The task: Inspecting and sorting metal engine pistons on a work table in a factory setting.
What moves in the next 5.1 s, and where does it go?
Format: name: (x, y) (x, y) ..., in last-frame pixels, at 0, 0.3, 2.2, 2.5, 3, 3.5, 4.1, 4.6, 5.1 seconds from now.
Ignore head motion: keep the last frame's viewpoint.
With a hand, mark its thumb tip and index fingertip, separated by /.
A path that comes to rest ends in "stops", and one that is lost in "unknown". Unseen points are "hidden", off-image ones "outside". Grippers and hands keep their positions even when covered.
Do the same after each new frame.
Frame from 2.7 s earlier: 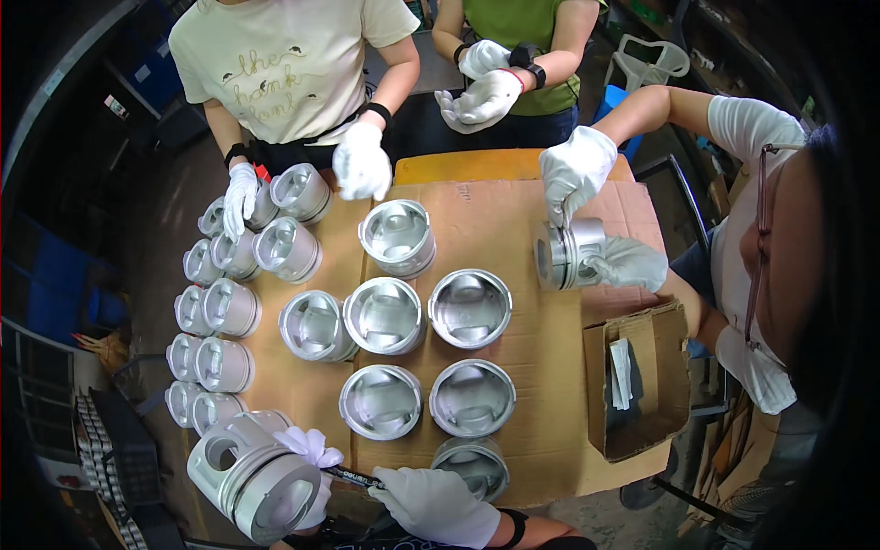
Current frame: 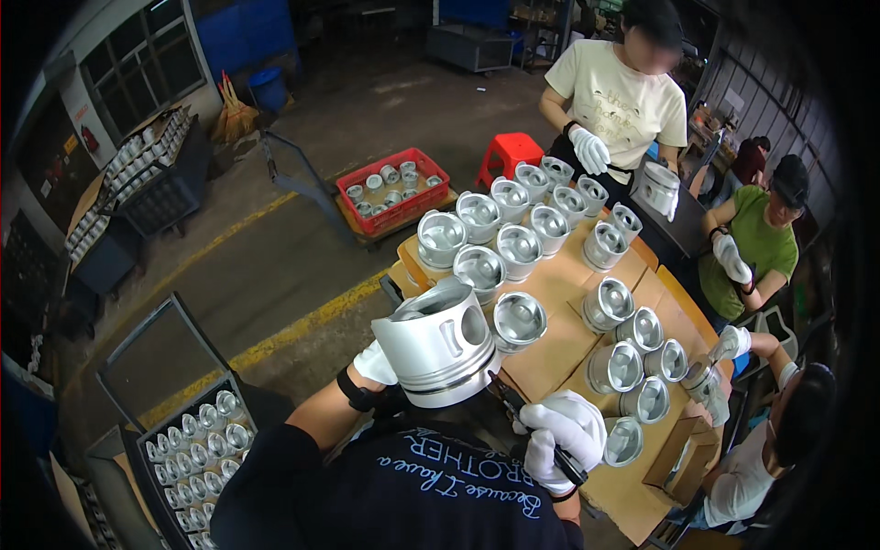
silver metal piston: hidden (437, 343) (367, 317) (305, 221) (342, 221) (357, 192) (354, 145) (354, 145) hidden
black marker pen: (536, 429) (523, 452) (559, 398) (474, 289) (439, 225) (446, 232) (453, 238) (377, 201) (453, 265)
right hand: (527, 428)/(529, 412) (507, 442)/(509, 429) (574, 394)/(564, 377) (489, 290)/(488, 274) (438, 207)/(444, 203) (460, 168)/(467, 167) (454, 216)/(459, 216) (379, 213)/(383, 197) (480, 275)/(460, 268)

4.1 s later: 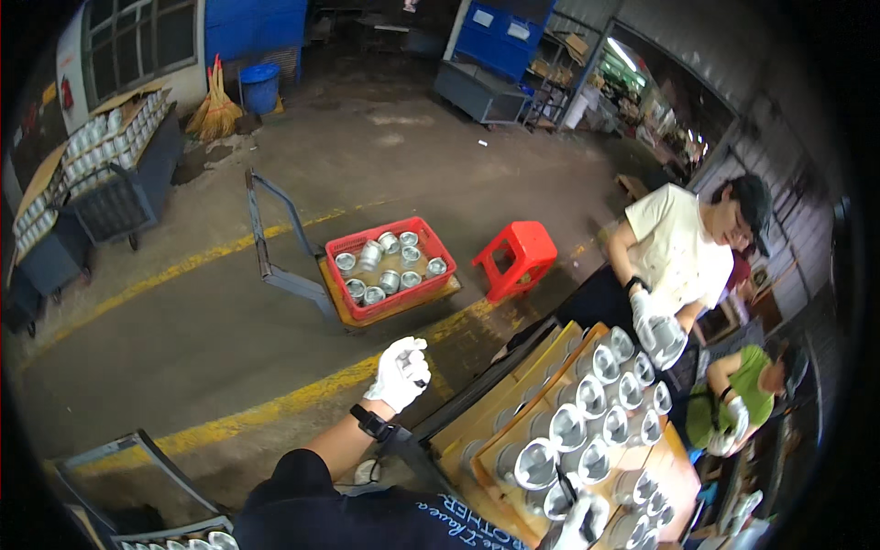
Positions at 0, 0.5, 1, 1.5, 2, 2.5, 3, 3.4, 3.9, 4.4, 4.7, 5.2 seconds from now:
black marker pen: (577, 509) (524, 500) (585, 547) outside hidden hidden hidden hidden hidden hidden hidden hidden
silver metal piston: (637, 488) (637, 488) (637, 488) (637, 488) (637, 488) (630, 476) (652, 481) (639, 546) outside outside outside outside
left hand: (409, 340)/(418, 344) (493, 375)/(489, 405) outside outside outside outside outside/(564, 549) outside/(641, 546) outside outside outside outside
right hand: (579, 483)/(578, 474) (523, 510)/(532, 495) (581, 522)/(566, 518) outside outside (625, 485)/(630, 479) (641, 496)/(656, 477) (652, 549)/(657, 533) (658, 535)/(638, 529) outside/(587, 543) (586, 534)/(579, 531) (609, 543)/(595, 532)

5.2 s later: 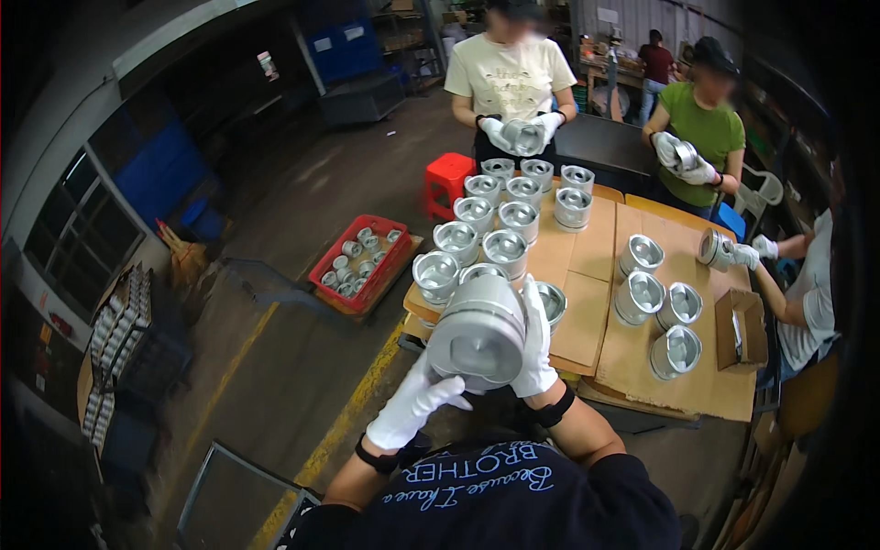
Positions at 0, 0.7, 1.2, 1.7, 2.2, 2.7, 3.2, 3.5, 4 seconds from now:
silver metal piston: (478, 334) (439, 348) (451, 334) (474, 336) (485, 355) (493, 341) (522, 327) (526, 322) (491, 356)
left hand: (464, 380)/(463, 337) (422, 350)/(423, 322) (452, 337)/(399, 299) (464, 352)/(411, 308) (499, 384)/(450, 318) (505, 366)/(461, 308) (529, 366)/(488, 292) (543, 388)/(492, 300) (501, 406)/(490, 346)
right hand: (525, 284)/(492, 279) (482, 397)/(495, 322) (466, 391)/(498, 306) (472, 372)/(519, 277) (483, 383)/(494, 302) (499, 358)/(535, 285) (533, 335)/(523, 312) (538, 344)/(501, 327) (542, 310)/(514, 304)

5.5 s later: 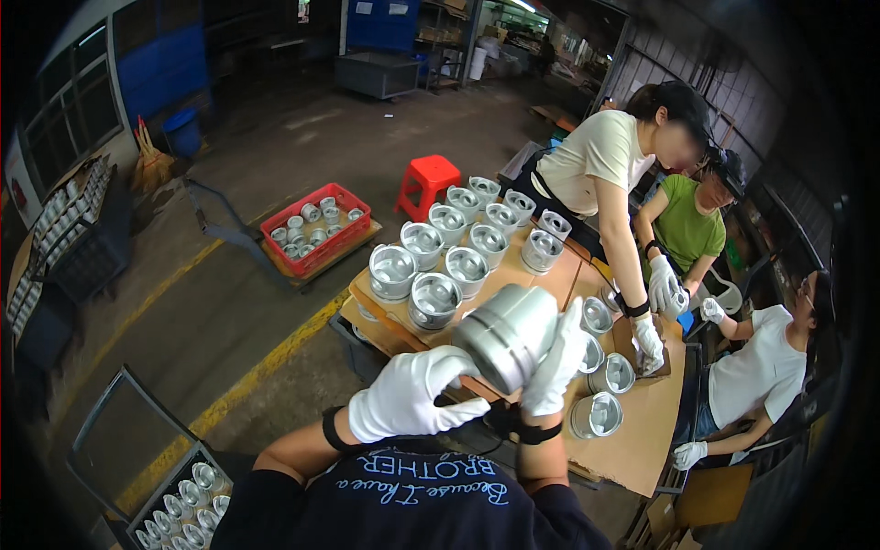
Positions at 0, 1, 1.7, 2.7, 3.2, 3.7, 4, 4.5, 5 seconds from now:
silver metal piston: (506, 337) (541, 301) (518, 333) (503, 353) (464, 360) (444, 354) (458, 359) (463, 367) (542, 286)
left hand: (481, 410)/(474, 374) (398, 383)/(396, 362) (438, 390)/(440, 354) (464, 399)/(464, 332) (445, 364)/(453, 337) (439, 363)/(446, 341) (446, 357)/(447, 334) (451, 371)/(449, 340) (394, 367)/(398, 338)
right hand: (576, 304)/(545, 329) (565, 283)/(548, 267) (601, 299)/(564, 310) (586, 313)/(541, 337) (525, 320)/(502, 342) (514, 343)/(510, 336) (496, 347)/(480, 347) (480, 392)/(476, 368) (539, 286)/(543, 273)

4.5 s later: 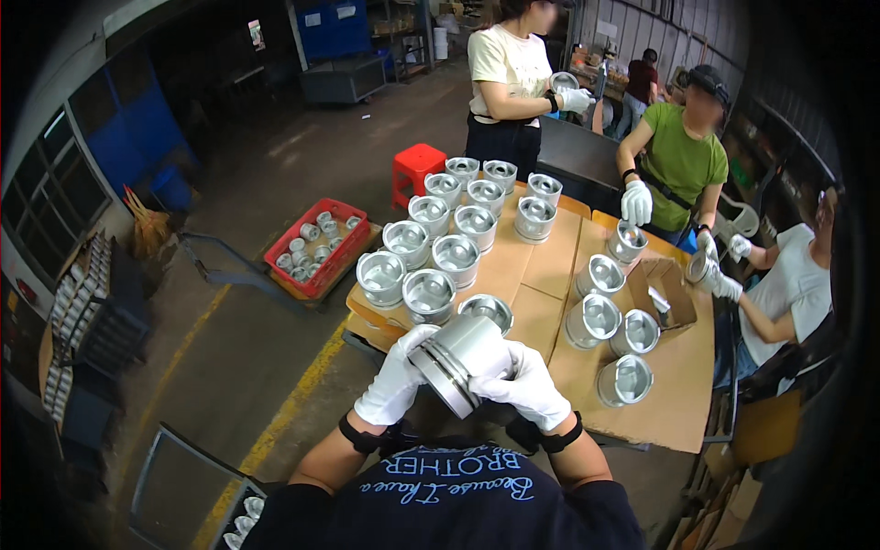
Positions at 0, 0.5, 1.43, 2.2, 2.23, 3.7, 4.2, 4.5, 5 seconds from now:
silver metal piston: (461, 362) (536, 255) (525, 245) stops
silver metal piston: (485, 315) (485, 315) (481, 320) (505, 280) stops
silver metal piston: (593, 320) (593, 320) (593, 320) (593, 320) (593, 320) (436, 367) (447, 378) (472, 358) (456, 354)
left hand: (450, 367)/(442, 337) (396, 374)/(395, 344) (381, 388)/(382, 365) (376, 405)/(377, 384) (378, 405)/(380, 385) (411, 377)/(422, 343) (429, 358)/(422, 319) (428, 372)/(428, 344) (441, 390)/(429, 341)
right hand: (476, 387)/(471, 362) (532, 256)/(534, 241) (468, 350)/(480, 327) (508, 314)/(519, 295) (524, 317)/(537, 298) (484, 345)/(459, 353) (466, 332)/(434, 344) (488, 319)/(457, 323) (513, 310)/(468, 312)

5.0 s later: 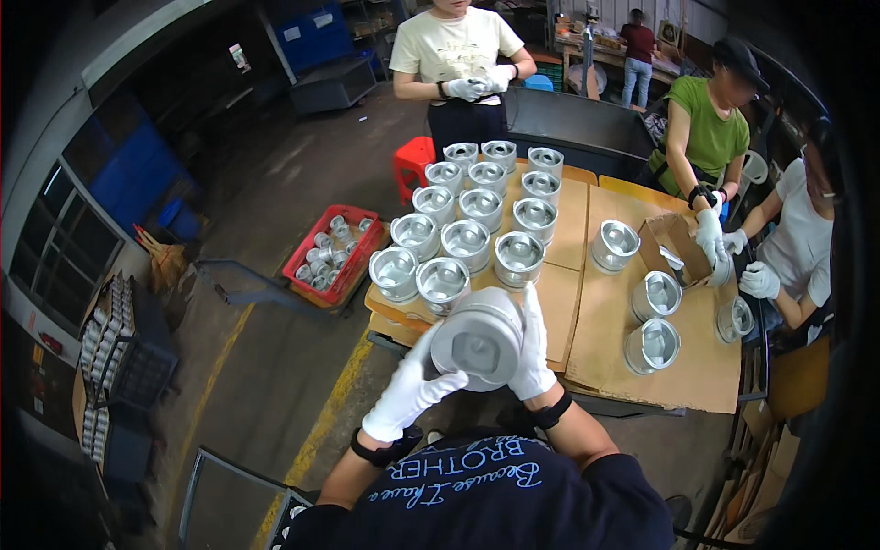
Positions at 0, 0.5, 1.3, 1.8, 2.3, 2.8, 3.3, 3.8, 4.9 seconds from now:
silver metal piston: (478, 340) (440, 352) (457, 324) (494, 334) (489, 341) (467, 356) (511, 333) (523, 332) (491, 340)
left hand: (466, 378)/(450, 330) (439, 340)/(472, 334) (458, 342)/(411, 290) (468, 361)/(427, 309) (484, 394)/(447, 308) (475, 393)/(439, 312) (496, 375)/(495, 317) (523, 387)/(502, 309) (450, 356)/(449, 292)
right hand: (530, 287)/(485, 295) (510, 307)/(477, 309) (445, 395)/(500, 296) (496, 397)/(502, 319) (533, 357)/(504, 328) (494, 383)/(524, 326) (499, 347)/(532, 290) (520, 353)/(520, 323) (492, 353)/(511, 300)

